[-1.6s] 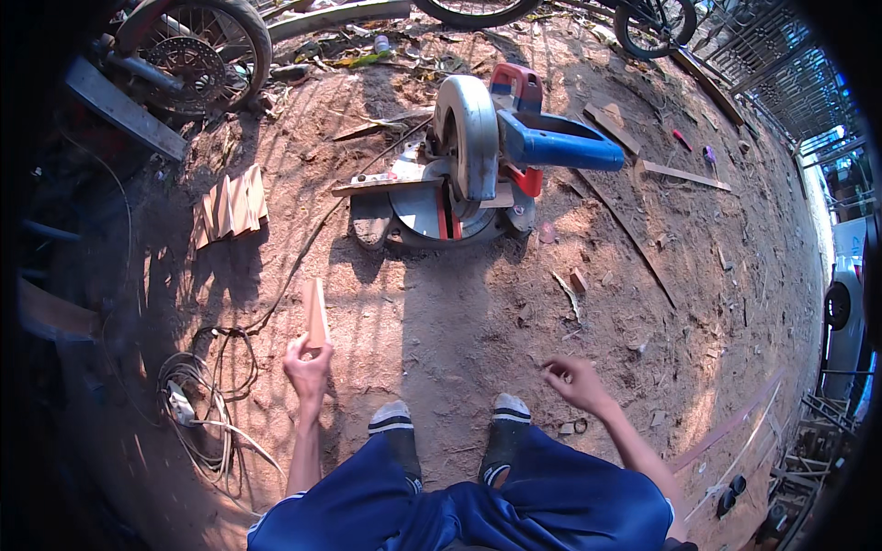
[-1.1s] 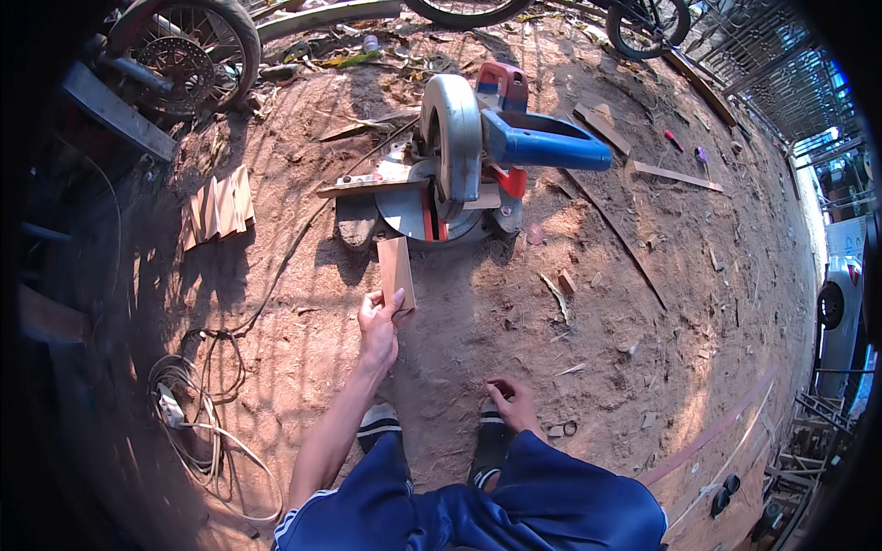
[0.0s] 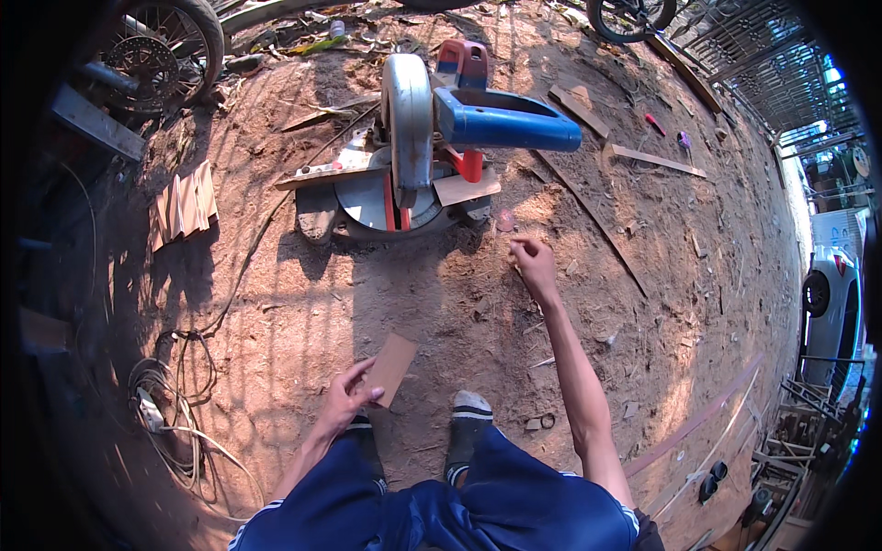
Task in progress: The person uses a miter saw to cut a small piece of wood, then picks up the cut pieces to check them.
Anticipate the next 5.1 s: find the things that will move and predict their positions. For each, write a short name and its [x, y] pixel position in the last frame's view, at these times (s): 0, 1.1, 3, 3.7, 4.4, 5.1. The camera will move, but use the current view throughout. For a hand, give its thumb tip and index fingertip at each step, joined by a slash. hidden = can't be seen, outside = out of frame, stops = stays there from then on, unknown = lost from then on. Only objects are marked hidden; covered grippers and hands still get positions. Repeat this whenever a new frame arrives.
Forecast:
small rectangular wood piece: [390, 369] [361, 363] [365, 364] [391, 383] [385, 384] [374, 371]
small rectangular wood piece: [466, 186] [403, 355] [392, 358] [399, 378] [389, 372] [376, 368]
left hand: [382, 388]/[377, 361] [356, 367]/[365, 359] [382, 382]/[368, 350] [387, 404]/[400, 392] [385, 378]/[385, 359] [389, 381]/[382, 361]
right hand: [512, 243]/[508, 243] [420, 373]/[420, 360] [401, 385]/[397, 349] [399, 383]/[392, 384] [390, 394]/[389, 359] [384, 402]/[386, 358]

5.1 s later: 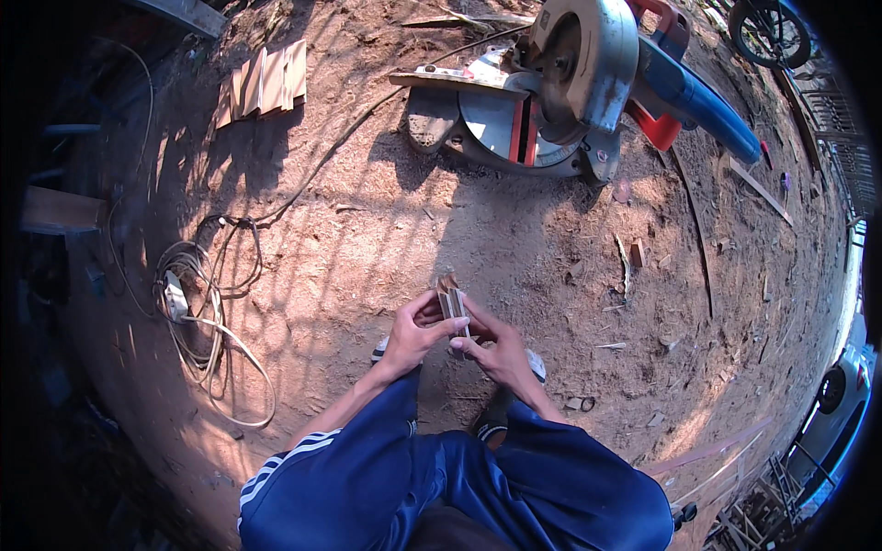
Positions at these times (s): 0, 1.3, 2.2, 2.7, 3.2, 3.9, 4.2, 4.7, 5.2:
small rectangular wood piece: [448, 306] [453, 313] [450, 300] [283, 193] [330, 236] [327, 224] stops
thin pale wood slat: hidden hidden hidden hidden hidden hidden hidden [280, 74] [282, 136]
left hand: [463, 322]/[459, 297] [441, 319]/[445, 294] [443, 307]/[440, 287] [283, 191]/[287, 182] [331, 237]/[324, 220] [339, 241]/[325, 233] [302, 174]/[261, 159] [297, 90]/[265, 86] [267, 161]/[283, 150]
right hand: [451, 343]/[464, 295] [447, 347]/[461, 298] [440, 351]/[468, 285] [491, 315]/[528, 265] [489, 313]/[517, 268] [492, 307]/[517, 264] [487, 317]/[503, 274] [466, 341]/[462, 302] [463, 327]/[464, 286]

